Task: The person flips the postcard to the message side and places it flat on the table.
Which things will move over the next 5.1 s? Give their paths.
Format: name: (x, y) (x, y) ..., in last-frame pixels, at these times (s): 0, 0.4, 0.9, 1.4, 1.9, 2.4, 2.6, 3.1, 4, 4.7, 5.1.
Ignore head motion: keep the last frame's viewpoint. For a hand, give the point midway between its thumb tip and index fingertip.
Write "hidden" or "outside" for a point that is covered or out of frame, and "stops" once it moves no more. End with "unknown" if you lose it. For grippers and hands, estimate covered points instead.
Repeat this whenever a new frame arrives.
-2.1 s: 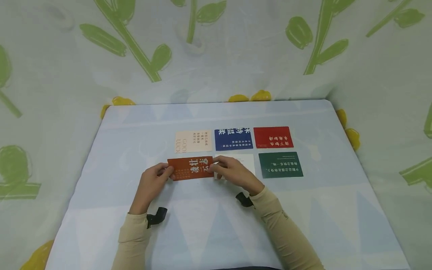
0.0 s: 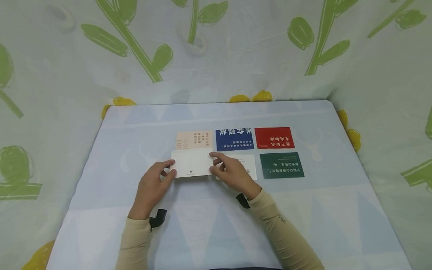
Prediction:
left hand: (173, 167) (174, 168) (176, 171) (176, 172) (174, 172) (174, 170) (174, 169) (185, 168) (209, 167) (217, 165) (220, 165)
right hand: (208, 163) (208, 165) (207, 170) (207, 173) (207, 172) (208, 169) (210, 167) (225, 166) (261, 168) stops

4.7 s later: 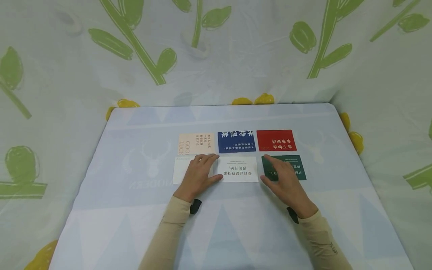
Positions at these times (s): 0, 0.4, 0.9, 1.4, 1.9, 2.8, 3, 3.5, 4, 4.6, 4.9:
right hand: (262, 168) (261, 169) (255, 166) (252, 165) (250, 166) (250, 164) (250, 164) (253, 160) (257, 165) stops

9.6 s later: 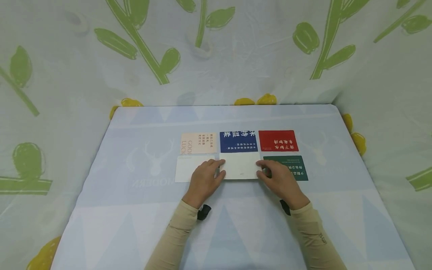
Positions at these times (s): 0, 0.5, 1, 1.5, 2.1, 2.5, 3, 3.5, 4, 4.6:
left hand: (223, 167) (223, 166) (223, 166) (224, 167) (224, 168) (224, 169) (227, 167) (233, 166) (244, 167) (259, 165)
right hand: (257, 170) (256, 170) (256, 171) (255, 170) (255, 170) (256, 170) (260, 166) (273, 166) (289, 165) (310, 163)

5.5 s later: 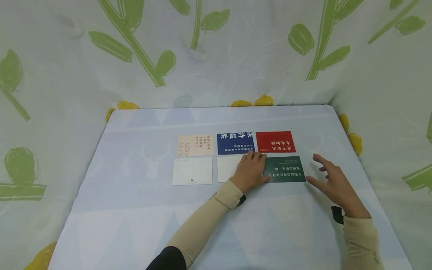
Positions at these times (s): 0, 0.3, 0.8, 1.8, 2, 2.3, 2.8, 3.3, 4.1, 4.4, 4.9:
right hand: (309, 167) (303, 169) (297, 167) (296, 165) (298, 165) (297, 168) (295, 169) (296, 168) (314, 158) (308, 164) (306, 168)

